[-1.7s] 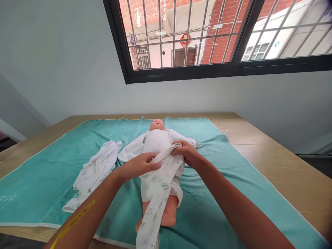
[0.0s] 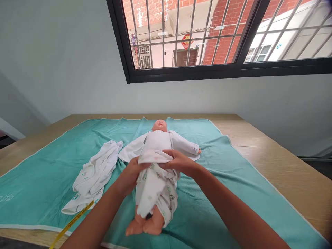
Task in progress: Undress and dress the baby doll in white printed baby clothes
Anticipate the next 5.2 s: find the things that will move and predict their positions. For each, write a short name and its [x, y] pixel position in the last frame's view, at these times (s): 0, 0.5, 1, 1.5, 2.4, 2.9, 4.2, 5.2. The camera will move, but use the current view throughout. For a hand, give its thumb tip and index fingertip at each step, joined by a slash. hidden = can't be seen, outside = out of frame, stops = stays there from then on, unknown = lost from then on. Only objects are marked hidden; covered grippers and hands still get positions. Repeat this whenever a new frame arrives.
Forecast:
white printed baby pants: [157, 183] [159, 188] [157, 190] [155, 193] [153, 201] [156, 216] [154, 234] [153, 199]
baby doll in white shirt: [158, 143] [158, 143] [158, 143] [158, 143] [158, 143] [158, 143] [158, 152] [159, 147]
left hand: [153, 164]/[159, 160] [157, 173]/[161, 165] [154, 186]/[159, 171] [149, 183]/[155, 171] [147, 185]/[144, 169] [138, 207]/[136, 198] [131, 232]/[125, 222] unknown
right hand: [161, 169]/[160, 165] [161, 159]/[158, 158] [157, 174]/[154, 171] [153, 180]/[149, 174] [143, 178]/[141, 175] [143, 203]/[140, 198] [137, 218]/[136, 208] [145, 187]/[142, 178]

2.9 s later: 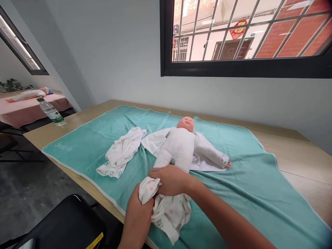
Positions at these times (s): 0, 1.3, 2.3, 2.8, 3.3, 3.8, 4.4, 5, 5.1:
white printed baby pants: [167, 207] [163, 223] [168, 191] [174, 188] [177, 181] [180, 188] [181, 187] stops
baby doll in white shirt: [179, 145] [181, 150] [185, 144] [185, 140] [181, 141] [187, 140] [192, 141] stops
left hand: [153, 192]/[151, 184] [145, 211]/[140, 200] unknown
right hand: [157, 191]/[155, 186] [151, 201]/[151, 192] [164, 177]/[161, 168] [170, 178]/[171, 170] [182, 160]/[184, 162] [181, 159]/[181, 162] [204, 184]/[202, 182] [194, 186]/[189, 181] [191, 189]/[187, 184]

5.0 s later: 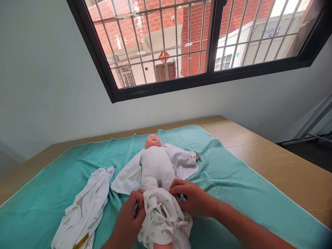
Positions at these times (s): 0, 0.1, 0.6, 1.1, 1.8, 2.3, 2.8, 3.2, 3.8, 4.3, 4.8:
white printed baby pants: [164, 219] [164, 217] [162, 216] [162, 196] [158, 185] [160, 186] [160, 191] [160, 188] [163, 184] [162, 190] [160, 184]
baby doll in white shirt: [157, 164] [157, 164] [157, 164] [157, 164] [152, 153] [151, 150] [152, 151] [152, 151] [151, 150] [148, 151] [148, 151]
left hand: [149, 205]/[144, 208] [150, 200]/[144, 203] [150, 201]/[151, 194] [148, 180]/[151, 175] [144, 161]/[144, 163] [143, 159]/[145, 161] [145, 164]/[143, 166] [140, 159]/[138, 163] [145, 155]/[145, 160] [149, 165]/[145, 165] [151, 157]/[150, 158]
right hand: [177, 207]/[170, 205] [175, 213]/[170, 211] [174, 195]/[176, 195] [175, 181]/[172, 183] [166, 158]/[165, 158] [163, 152]/[166, 154] [170, 162]/[170, 160] [167, 159]/[171, 159] [166, 151]/[168, 155] [162, 158]/[164, 157] [158, 152]/[162, 152]

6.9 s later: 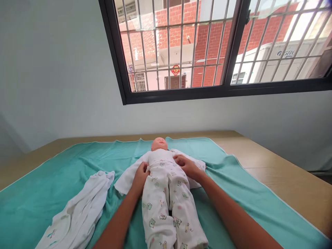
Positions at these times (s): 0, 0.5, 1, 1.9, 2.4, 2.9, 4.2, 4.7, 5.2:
white printed baby pants: [169, 197] [171, 183] [169, 184] [170, 183] [168, 185] [170, 190] [167, 180] [166, 183] [167, 187]
baby doll in white shirt: [161, 158] [164, 155] [163, 156] [165, 154] [164, 154] [165, 154] [165, 151] [165, 152] [164, 154]
left hand: [153, 169]/[149, 168] [153, 163]/[154, 165] [154, 166]/[157, 169] [154, 175]/[157, 165] [154, 175]/[158, 166] [156, 173]/[154, 164] unknown
right hand: [174, 167]/[178, 166] [176, 157]/[180, 162] unknown

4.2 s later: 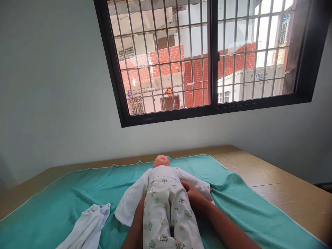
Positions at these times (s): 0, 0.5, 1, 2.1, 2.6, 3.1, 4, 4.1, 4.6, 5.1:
white printed baby pants: [169, 211] [168, 215] [170, 220] [173, 231] [173, 238] [173, 229] outside outside [172, 235] [172, 239]
baby doll in white shirt: [164, 174] [164, 175] [164, 178] [163, 181] stops
right hand: [178, 196]/[174, 186] [180, 196]/[174, 186] [179, 186]/[181, 189] [172, 176]/[176, 182] outside outside unknown

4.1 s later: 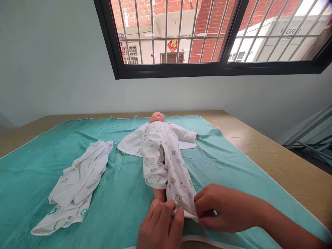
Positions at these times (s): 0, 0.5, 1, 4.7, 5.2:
left hand: [172, 215]/[181, 209] [146, 186]/[151, 184] [146, 213]/[152, 187] unknown
right hand: [206, 217]/[215, 228] [165, 190]/[164, 189] [164, 191]/[163, 191] unknown

